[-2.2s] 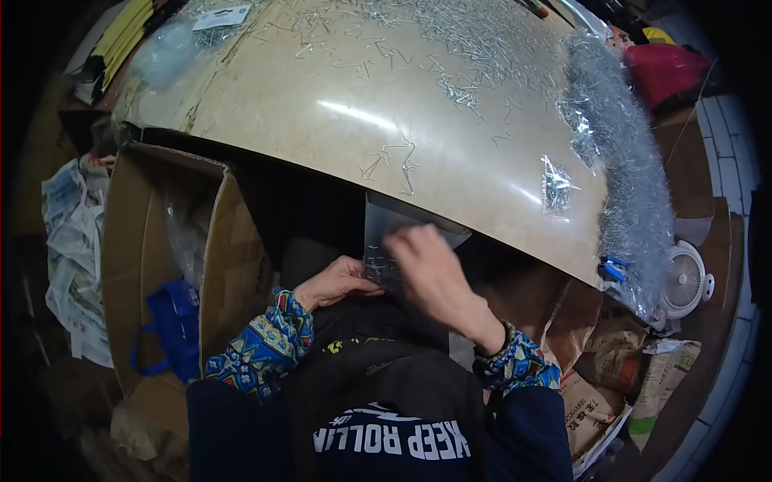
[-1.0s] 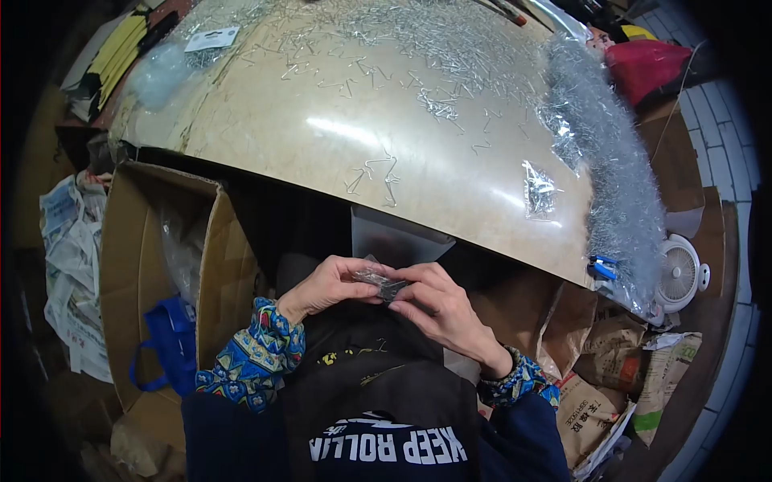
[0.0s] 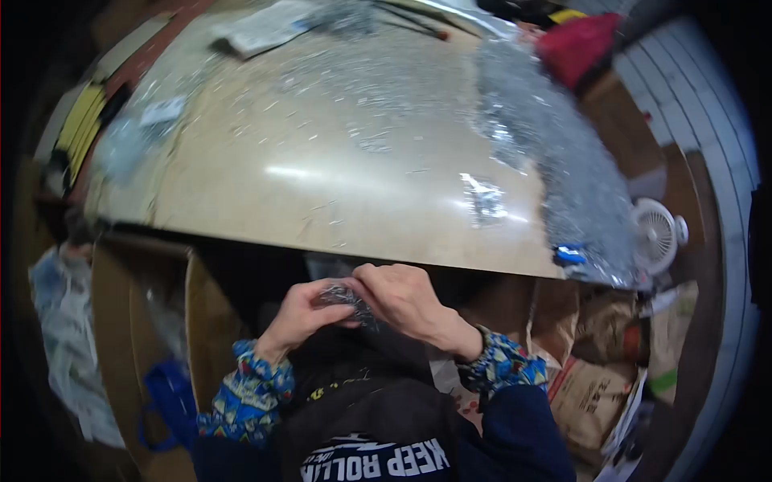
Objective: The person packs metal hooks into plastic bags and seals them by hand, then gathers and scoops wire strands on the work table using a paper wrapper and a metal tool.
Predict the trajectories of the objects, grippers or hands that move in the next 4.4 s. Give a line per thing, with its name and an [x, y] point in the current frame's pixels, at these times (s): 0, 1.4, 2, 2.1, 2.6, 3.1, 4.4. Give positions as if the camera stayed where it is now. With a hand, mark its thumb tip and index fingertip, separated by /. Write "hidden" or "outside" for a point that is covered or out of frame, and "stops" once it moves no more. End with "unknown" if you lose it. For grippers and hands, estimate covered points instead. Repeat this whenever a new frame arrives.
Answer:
small clear plastic bag: [350, 302] [469, 183] stops
small clear plastic bag: hidden [206, 216] [306, 335] [324, 350] [346, 341] [347, 332] [350, 338]
bunch of metal hooks: hidden hidden hidden hidden [351, 141] [351, 141] [339, 322]
left hand: [348, 310]/[357, 290] [235, 254]/[230, 227] [311, 308]/[314, 306] [315, 336]/[315, 335] [326, 330]/[326, 325] [322, 317]/[318, 303] [337, 342]/[346, 332]
right hand: [354, 288]/[361, 281] [332, 257]/[315, 238] [343, 314]/[335, 308] [355, 329]/[353, 328] [370, 335]/[370, 330] [373, 217]/[370, 213] [366, 299]/[346, 288]

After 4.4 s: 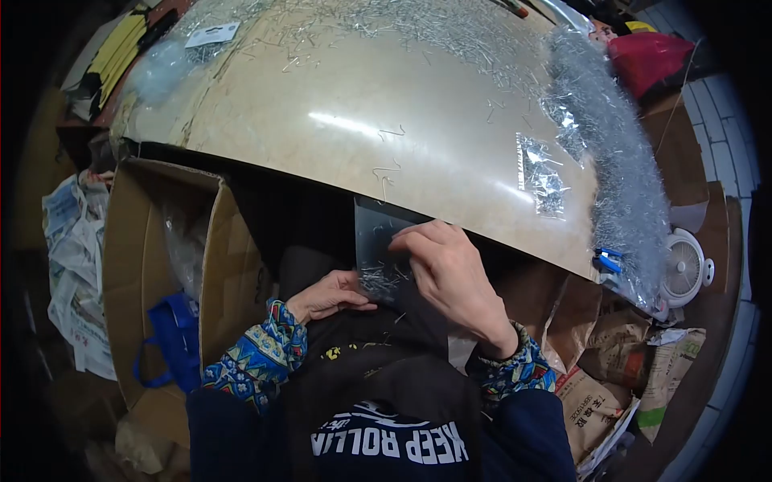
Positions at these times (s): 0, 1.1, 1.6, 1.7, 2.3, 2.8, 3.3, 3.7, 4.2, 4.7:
small clear plastic bag: [381, 296] [375, 294] [531, 171] stops
small clear plastic bag: hidden hidden hidden hidden [273, 109] [315, 138] [373, 234] [386, 245] [380, 323] [384, 298]
small clear plastic bag: hidden hidden hidden hidden [253, 103] [272, 132] [284, 149] [301, 206] [322, 265] [339, 308]
left hand: [365, 299]/[377, 289] [380, 313]/[393, 300] [388, 182]/[396, 138] [346, 140]/[344, 109] [282, 179]/[279, 132] [306, 178]/[323, 145] [268, 154]/[287, 129] [359, 254]/[359, 250] [357, 298]/[351, 297] [362, 280]/[356, 269]
right hand: [416, 258]/[397, 242] [380, 298]/[385, 272] [556, 174]/[576, 159] [560, 182]/[579, 160] [405, 200]/[404, 170] [365, 178]/[365, 159] [390, 194]/[377, 184] [398, 236]/[394, 225] [405, 302]/[407, 297] [426, 299]/[418, 285]

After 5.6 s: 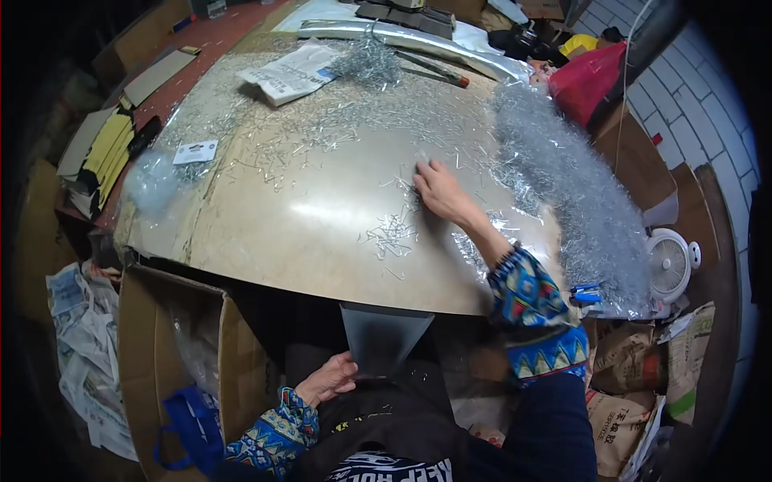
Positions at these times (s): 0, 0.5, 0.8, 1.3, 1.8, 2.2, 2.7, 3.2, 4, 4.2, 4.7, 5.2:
small clear plastic bag: [372, 386] [380, 382] [374, 383] [366, 374] [367, 375] [365, 352] [377, 342] [458, 245] [472, 232] stops
small clear plastic bag: [344, 389] [344, 387] [343, 392] [345, 393] hidden hidden hidden [379, 364] [386, 348] [394, 348] [386, 371] [374, 385]
bunch of metal hooks: [390, 236] [380, 272] [373, 353] [366, 369] hidden hidden hidden hidden hidden hidden hidden hidden
left hand: [358, 364]/[367, 353] [360, 374]/[362, 377] [362, 379]/[366, 379] [367, 384]/[372, 365] [351, 366]/[368, 361] [374, 363]/[382, 333] [383, 357]/[392, 328] [400, 344]/[410, 325] [370, 342]/[358, 337] [371, 350]/[359, 347] [367, 351]/[368, 349] [352, 360]/[346, 367]
right hand: [416, 172]/[417, 166] [363, 273]/[360, 246] [399, 329]/[377, 314] [384, 380]/[368, 370] [376, 385]/[377, 359] [378, 362]/[379, 330] [380, 336]/[390, 326] [479, 232]/[484, 247] [402, 330]/[401, 322] [404, 317]/[399, 313] [381, 349]/[374, 335] [380, 358]/[376, 359]

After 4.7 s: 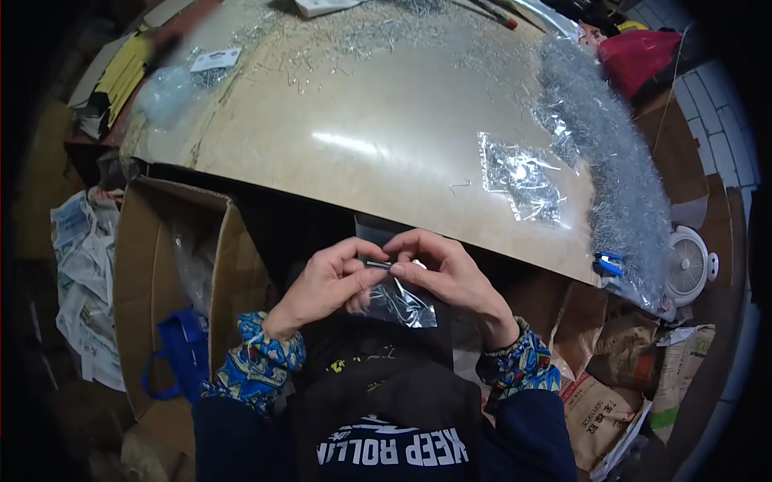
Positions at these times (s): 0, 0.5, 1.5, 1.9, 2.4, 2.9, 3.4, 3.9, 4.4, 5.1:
small clear plastic bag: [398, 298] [381, 313] [391, 305] [387, 297] [385, 298] [391, 311] [384, 307] [371, 300] [376, 303] [362, 294]
bunch of metal hooks: hidden hidden hidden [325, 59] [394, 110] [378, 182] [382, 290] [370, 292] [372, 296] hidden
left hand: [380, 270]/[381, 269] [361, 280]/[353, 288] [362, 291]/[360, 280] [361, 281]/[360, 272] [362, 281]/[366, 271] [361, 303]/[364, 305] [372, 304]/[381, 297] [366, 306]/[378, 300] [371, 316]/[384, 296] [349, 267]/[381, 277]
right hand: [396, 270]/[390, 252] [392, 281]/[388, 282] [442, 294]/[434, 281] [298, 81]/[302, 59] [389, 132]/[387, 108] [367, 208]/[375, 172] [394, 188]/[400, 158] [375, 288]/[376, 279] [390, 301]/[376, 277] [383, 310]/[377, 281]

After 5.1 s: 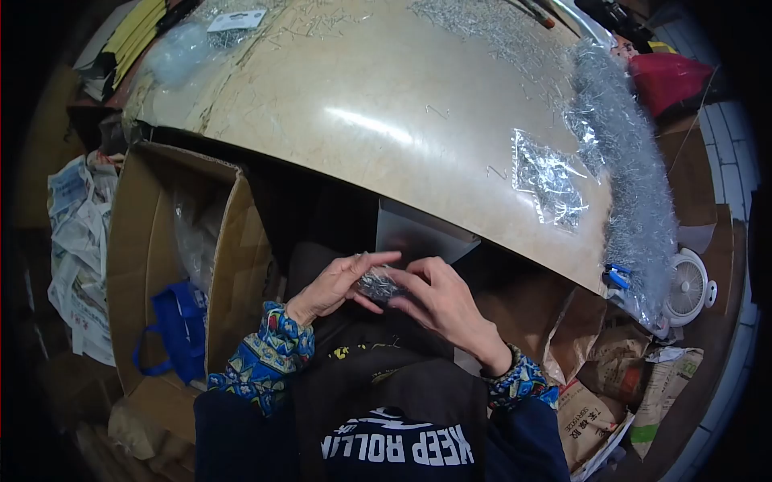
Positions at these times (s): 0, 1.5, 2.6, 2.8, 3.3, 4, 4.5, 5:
small clear plastic bag: [379, 284] [535, 181] [546, 182] stops
small clear plastic bag: hidden hidden [348, 133] [364, 197] [388, 328] [393, 285] [399, 287] [396, 302]
bunch of metal hooks: hidden hidden hidden hidden hidden hidden [444, 53] [436, 130]
left hand: [367, 255]/[398, 266] [465, 237]/[487, 218] [324, 188]/[330, 153] [348, 207]/[352, 191] [369, 315]/[360, 311] [377, 265]/[375, 270] [378, 263]/[382, 263] [380, 288]/[394, 274]
right hand: [399, 303]/[397, 272] [556, 177]/[557, 196] [381, 213]/[378, 175] [381, 214]/[377, 196] [412, 316]/[414, 309] [412, 138]/[413, 123] [438, 88]/[441, 63] [408, 127]/[418, 100]

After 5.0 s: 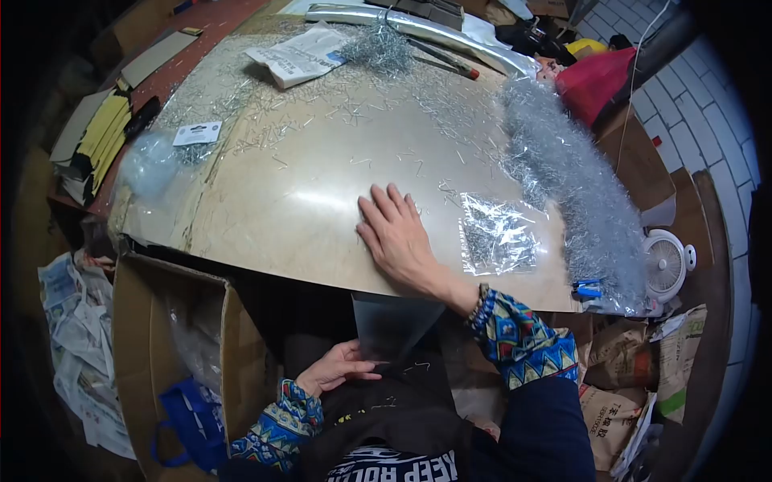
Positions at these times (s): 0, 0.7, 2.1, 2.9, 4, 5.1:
small clear plastic bag: [386, 371] [384, 367] [379, 345] [378, 337] [476, 229] [479, 231]
bunch of metal hooks: [386, 223] [382, 353] hidden hidden hidden hidden
left hand: [370, 363]/[379, 348] [372, 375]/[381, 355] [378, 362]/[384, 337] [380, 359]/[387, 331] [274, 236]/[269, 241] [359, 381]/[358, 374]
right hand: [362, 227]/[366, 199] [401, 340]/[386, 330] [388, 351]/[389, 333] [380, 345]/[384, 307] [490, 229]/[483, 211] [402, 387]/[402, 380]

